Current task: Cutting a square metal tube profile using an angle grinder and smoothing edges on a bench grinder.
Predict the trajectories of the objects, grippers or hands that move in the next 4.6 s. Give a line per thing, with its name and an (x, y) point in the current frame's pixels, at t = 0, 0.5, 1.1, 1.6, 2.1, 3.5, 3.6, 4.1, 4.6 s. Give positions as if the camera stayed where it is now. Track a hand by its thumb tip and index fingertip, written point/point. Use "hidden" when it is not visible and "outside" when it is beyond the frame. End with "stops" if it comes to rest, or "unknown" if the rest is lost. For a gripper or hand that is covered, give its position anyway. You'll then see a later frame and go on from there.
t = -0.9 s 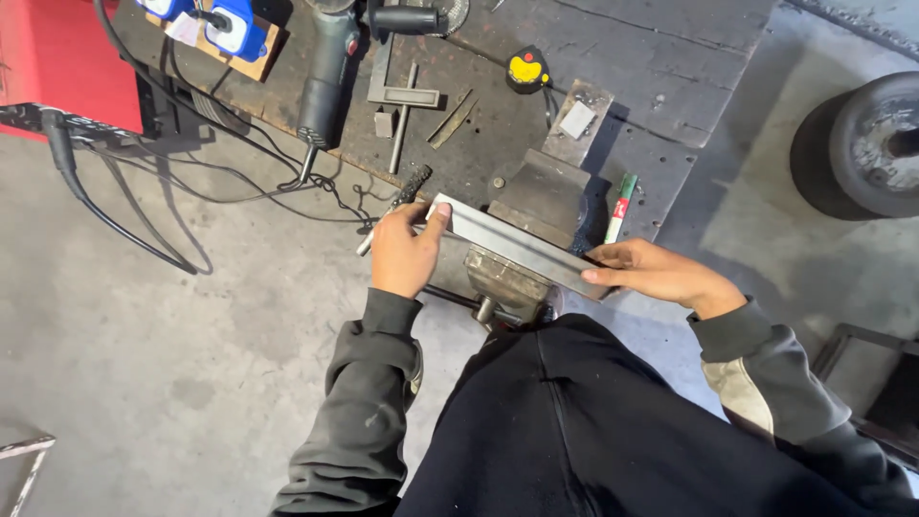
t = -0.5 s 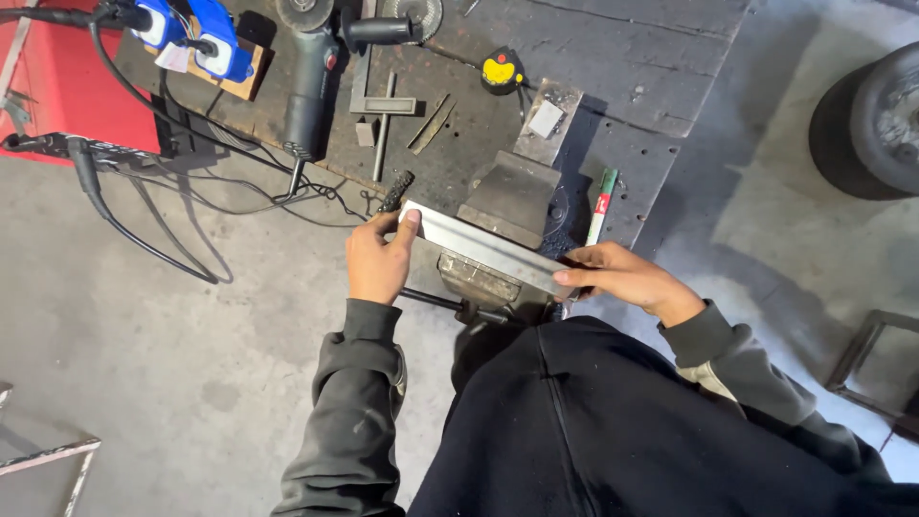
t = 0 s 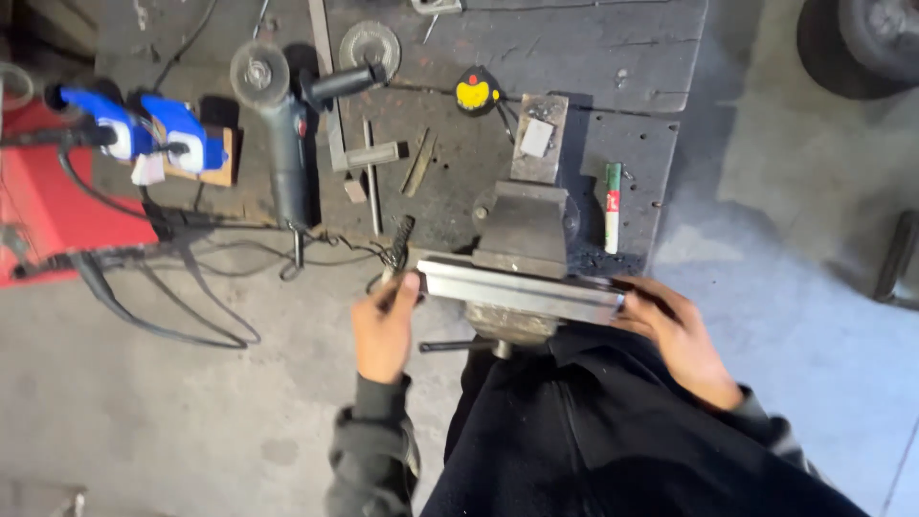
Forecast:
square steel tube: (521, 293) (521, 295) (540, 303) (542, 314) (491, 263) (514, 287) stops
left hand: (416, 278)/(420, 279) (412, 280)/(420, 263) (421, 278)/(438, 262) (412, 290)/(435, 261) (408, 275)/(419, 236) (416, 322)/(406, 266) (417, 324)/(406, 267) (408, 312)/(404, 262) (407, 326)/(400, 265)
right hand: (630, 293)/(614, 280) (632, 319)/(630, 308) (658, 323)/(653, 319) (674, 334)/(674, 326) (629, 375)/(621, 300) (606, 327)/(608, 274) (604, 326)/(609, 273) (608, 327)/(611, 272) (601, 319)/(611, 272)

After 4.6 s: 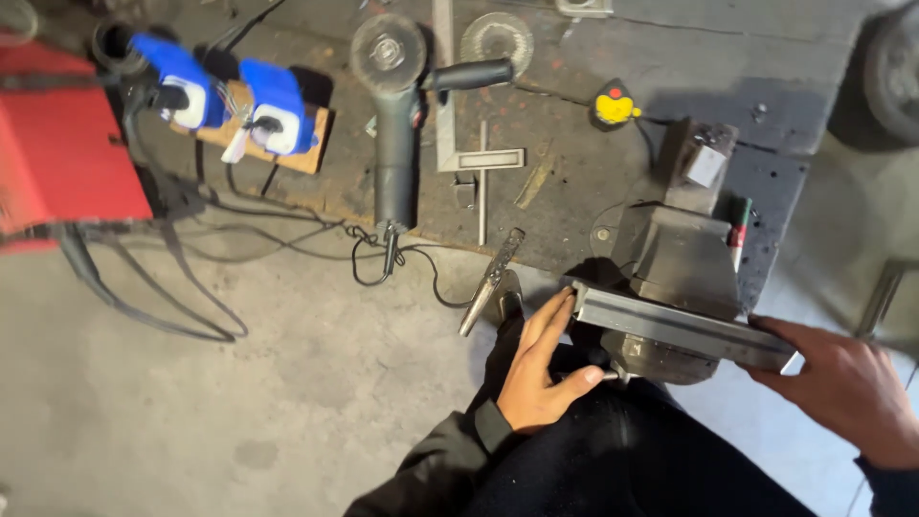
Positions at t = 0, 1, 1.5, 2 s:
left hand: (598, 374)/(574, 301) (499, 247)/(495, 234) (539, 222)/(538, 206) (565, 325)/(565, 313)
right hand: (757, 371)/(767, 323) (743, 411)/(776, 356) (811, 401)/(832, 357) (821, 387)/(805, 389)

